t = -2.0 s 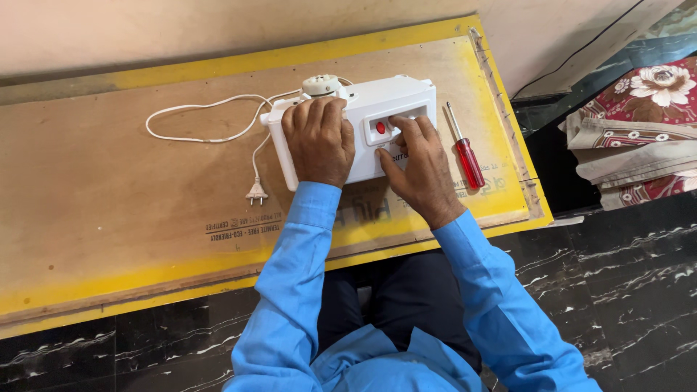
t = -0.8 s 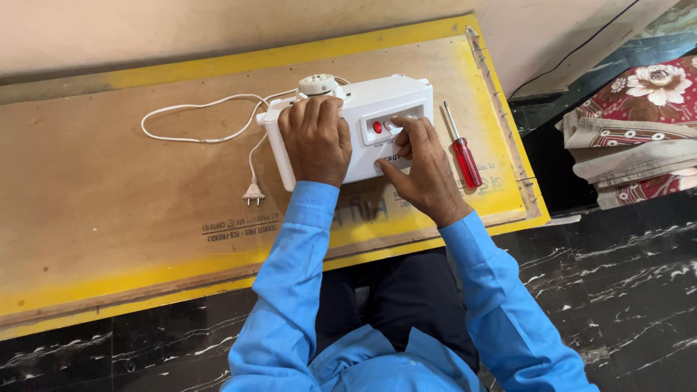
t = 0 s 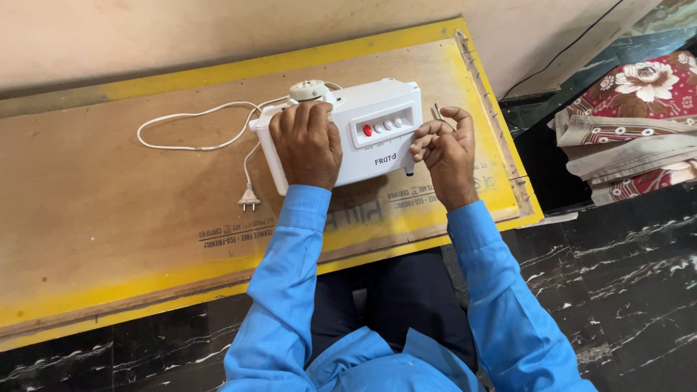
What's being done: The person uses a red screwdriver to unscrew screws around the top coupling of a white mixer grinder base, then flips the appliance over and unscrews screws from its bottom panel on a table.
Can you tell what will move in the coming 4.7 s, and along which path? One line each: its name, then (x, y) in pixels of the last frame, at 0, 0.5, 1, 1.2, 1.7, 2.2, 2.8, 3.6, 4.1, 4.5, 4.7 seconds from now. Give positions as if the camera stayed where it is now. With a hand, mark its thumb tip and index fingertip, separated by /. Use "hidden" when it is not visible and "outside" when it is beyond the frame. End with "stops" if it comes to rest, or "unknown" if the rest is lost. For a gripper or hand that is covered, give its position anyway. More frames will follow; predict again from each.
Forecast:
white mixer grinder base with cord: (339, 133) (339, 133) (339, 133) (339, 133) (339, 133) (339, 133) (339, 133) (339, 134) (343, 128) (341, 112) (341, 103)
left hand: (328, 121)/(328, 110) (328, 120)/(329, 110) (329, 121)/(329, 110) (328, 120)/(329, 109) (328, 119)/(328, 109) (328, 119)/(328, 108) (328, 121)/(329, 110) (330, 122)/(330, 111) (306, 130)/(280, 98) (304, 137)/(264, 104) (311, 137)/(265, 99)
right hand: (437, 135)/(442, 108) (436, 138)/(439, 109) (409, 148)/(419, 113) (381, 163)/(394, 119) (365, 165)/(375, 119) (366, 164)/(369, 126) (375, 174)/(390, 136) (383, 180)/(414, 112) (385, 163)/(410, 89) (387, 145)/(408, 67) (384, 143)/(406, 66)

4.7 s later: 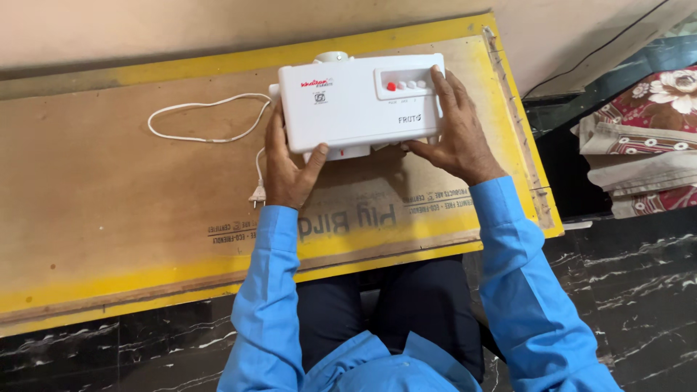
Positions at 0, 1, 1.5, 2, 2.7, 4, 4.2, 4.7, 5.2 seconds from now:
white mixer grinder base with cord: (360, 106) (361, 91) (360, 86) (360, 83) (353, 79) (356, 86) (359, 87) stops
left hand: (327, 143)/(280, 99) (327, 136)/(286, 97) (321, 125)/(282, 87) (314, 128)/(286, 92) (314, 121)/(273, 75) (324, 132)/(285, 87) (327, 134)/(289, 89) (330, 138)/(293, 93) (329, 139)/(293, 93)
right hand: (403, 151)/(435, 70) (408, 131)/(429, 68) (403, 123)/(424, 56) (402, 119)/(422, 51) (341, 122)/(355, 69) (332, 113)/(364, 84) (338, 117)/(369, 88) (341, 120)/(374, 91) (358, 126)/(373, 94)

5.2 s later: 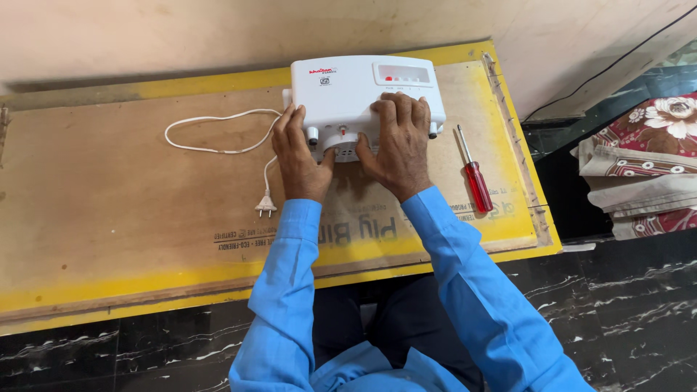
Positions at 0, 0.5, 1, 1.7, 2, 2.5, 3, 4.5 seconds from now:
white mixer grinder base with cord: (366, 106) (367, 107) (362, 106) (354, 96) (355, 96) (354, 103) stops
left hand: (334, 150)/(301, 106) (333, 150)/(301, 104) (332, 147)/(287, 103) (325, 138)/(284, 94) (326, 139)/(287, 96) (310, 150)/(284, 127) (317, 186)/(307, 167) (330, 204)/(328, 188)
right hand: (362, 138)/(376, 109) (369, 140)/(378, 109) (414, 126)/(427, 98) (389, 125)/(413, 101) (386, 126)/(409, 106) (330, 187)/(323, 169) (344, 198)/(340, 190) (445, 192)/(450, 182)

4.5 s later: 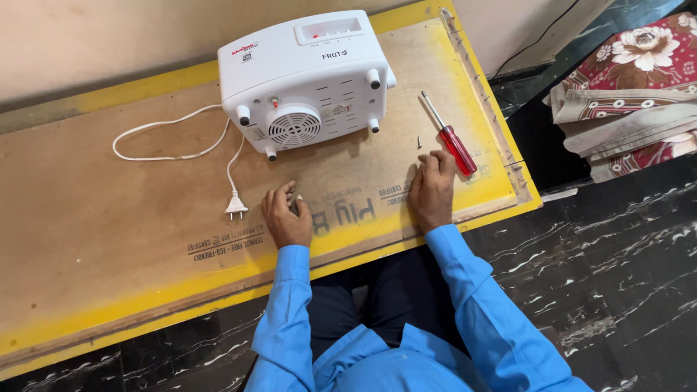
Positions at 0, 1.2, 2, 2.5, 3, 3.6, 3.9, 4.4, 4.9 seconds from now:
right hand: (418, 162)/(421, 151) (419, 129)/(416, 127) (414, 156)/(421, 146) (416, 156)/(420, 139) (411, 144)/(415, 123) (397, 125)/(400, 121) (410, 128)/(411, 125) (418, 136)/(422, 134) (420, 144)/(429, 135)

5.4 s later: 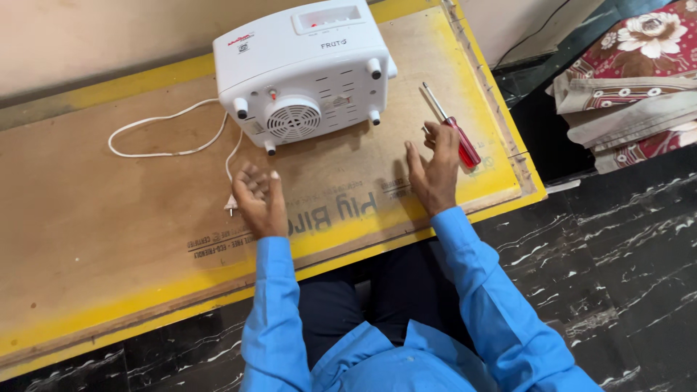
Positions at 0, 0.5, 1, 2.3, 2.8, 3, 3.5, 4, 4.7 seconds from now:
white mixer grinder base with cord: (303, 74) (307, 68) (307, 64) (350, 177) (342, 147) (338, 144) (340, 150) stops
left hand: (276, 166)/(246, 153) (275, 102)/(229, 65) (266, 79)/(221, 43) (300, 169)/(275, 166) (282, 130)/(268, 133) (280, 134)/(262, 134) (279, 143)/(263, 137) (273, 152)/(256, 143) (330, 150)/(330, 128)
right hand: (407, 140)/(425, 120) (345, 101)/(369, 61) (344, 86)/(355, 65) (400, 177)/(403, 168) (389, 146)/(393, 134) (388, 140)/(390, 133) (396, 157)/(398, 147) (420, 144)/(410, 140) (445, 162)/(468, 148)

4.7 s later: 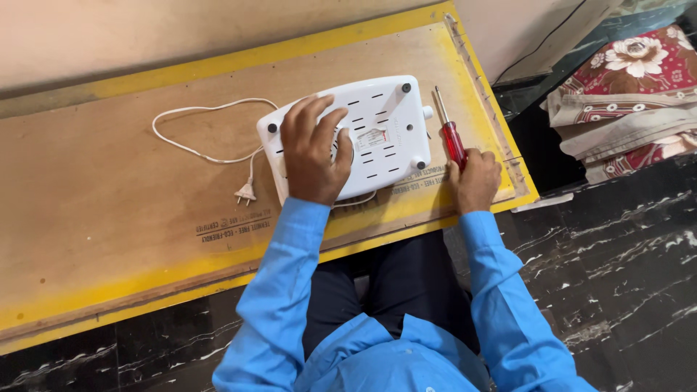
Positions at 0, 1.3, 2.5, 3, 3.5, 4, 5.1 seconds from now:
red-handled screwdriver: (450, 132) (471, 145) (438, 134) (423, 137) stops
left hand: (342, 133)/(343, 111) (373, 114)/(354, 85) stops
right hand: (446, 158)/(467, 146) (504, 169)/(511, 157) (437, 168)/(450, 147) (424, 170)/(427, 162) (415, 157)/(441, 146) (426, 154)/(432, 153) (428, 164)/(426, 156)

